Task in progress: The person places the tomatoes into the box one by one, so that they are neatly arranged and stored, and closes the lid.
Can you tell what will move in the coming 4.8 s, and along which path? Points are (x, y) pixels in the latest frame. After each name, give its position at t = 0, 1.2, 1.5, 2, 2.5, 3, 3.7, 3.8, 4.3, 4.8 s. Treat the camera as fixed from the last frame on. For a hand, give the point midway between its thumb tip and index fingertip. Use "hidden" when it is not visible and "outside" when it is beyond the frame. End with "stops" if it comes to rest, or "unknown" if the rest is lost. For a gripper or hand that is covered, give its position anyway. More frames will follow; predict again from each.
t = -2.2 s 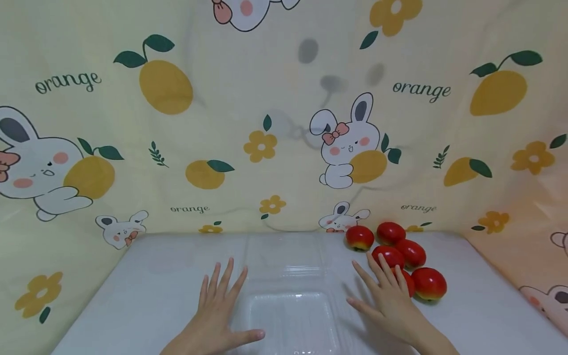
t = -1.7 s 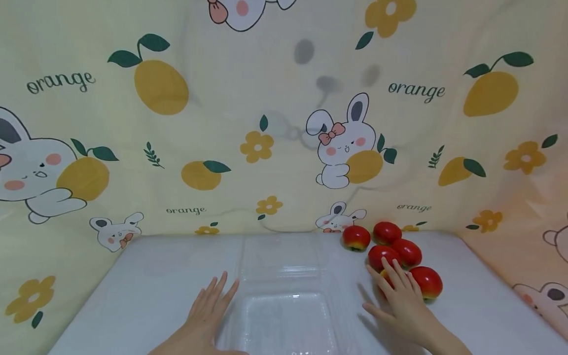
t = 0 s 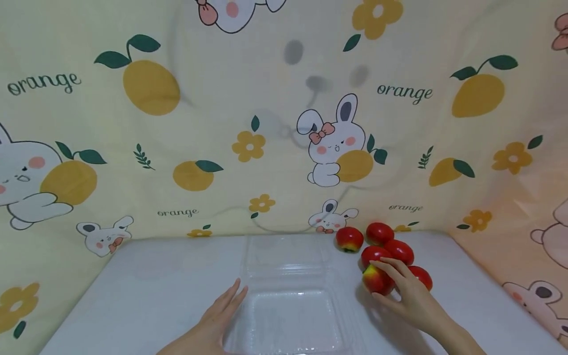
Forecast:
red and yellow tomato: (378, 278) (344, 269) (333, 270) (313, 273) (294, 276) (282, 278) (272, 291) (270, 297) stops
right hand: (376, 281) (347, 270) (336, 271) (317, 273) (297, 275) (284, 277) (274, 293) (272, 295) (271, 294) (279, 290)

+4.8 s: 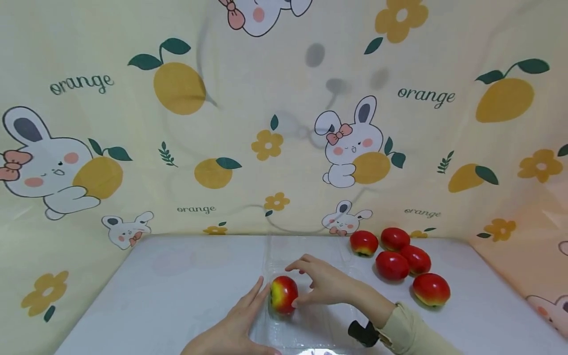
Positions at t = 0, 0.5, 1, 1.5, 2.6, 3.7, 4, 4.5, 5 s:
red and yellow tomato: (392, 265) (392, 265) (392, 265) hidden (391, 265) (394, 264) (392, 262) (387, 257) (382, 256)
right hand: (295, 288) (315, 279) (339, 271) (361, 265) (377, 268) (390, 268) (389, 263) (386, 257) (381, 255)

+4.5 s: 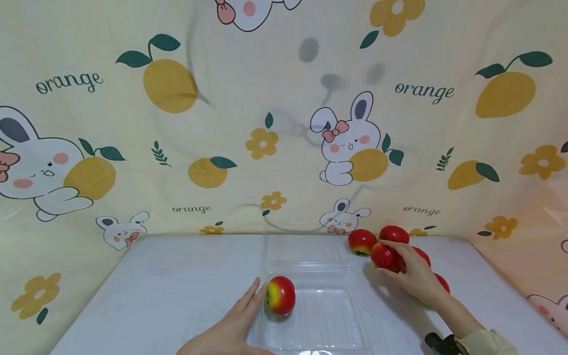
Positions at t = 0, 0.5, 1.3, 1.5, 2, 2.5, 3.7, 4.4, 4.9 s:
red and yellow tomato: (385, 256) (380, 256) (369, 258) (364, 260) (350, 268) (339, 275) (322, 288) (314, 295) (311, 294)
right hand: (384, 257) (379, 254) (368, 260) (365, 261) (350, 267) (341, 273) (325, 284) (318, 288) (318, 287)

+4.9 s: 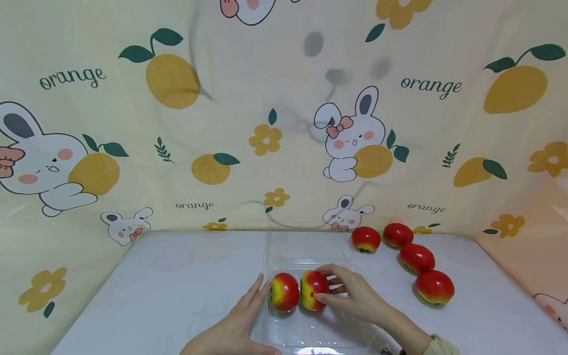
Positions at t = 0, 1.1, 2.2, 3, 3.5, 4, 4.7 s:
right hand: (321, 284) (330, 282) (356, 260) (368, 251) (365, 243) (361, 238) (362, 240)

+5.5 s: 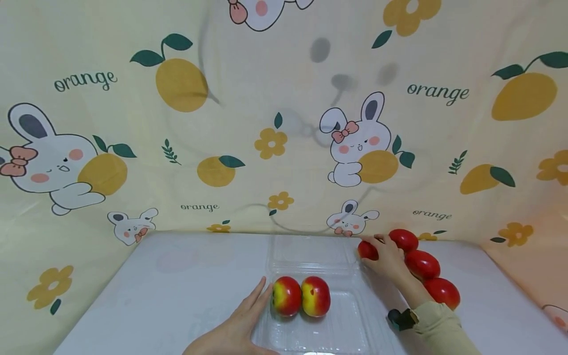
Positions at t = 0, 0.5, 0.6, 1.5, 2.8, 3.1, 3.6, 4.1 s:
red and yellow tomato: (370, 251) (373, 254) (373, 254) (375, 254) (368, 260) (364, 266) (361, 273) (358, 278)
right hand: (367, 250) (371, 252) (372, 252) (375, 254) (370, 260) (366, 266) (364, 273) (361, 278)

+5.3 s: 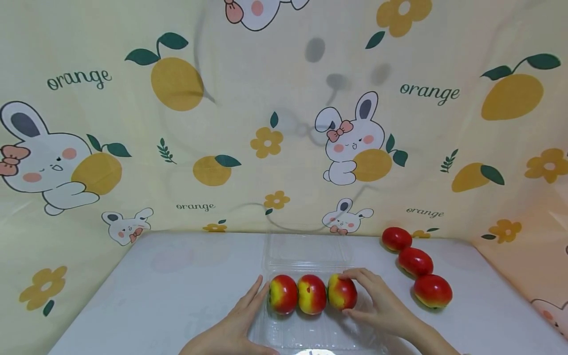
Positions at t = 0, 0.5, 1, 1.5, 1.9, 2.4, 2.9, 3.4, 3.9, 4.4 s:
right hand: (344, 295) (345, 296) (345, 296) (351, 295) (363, 290) (380, 287) (395, 285) (409, 288) (419, 290) (425, 290)

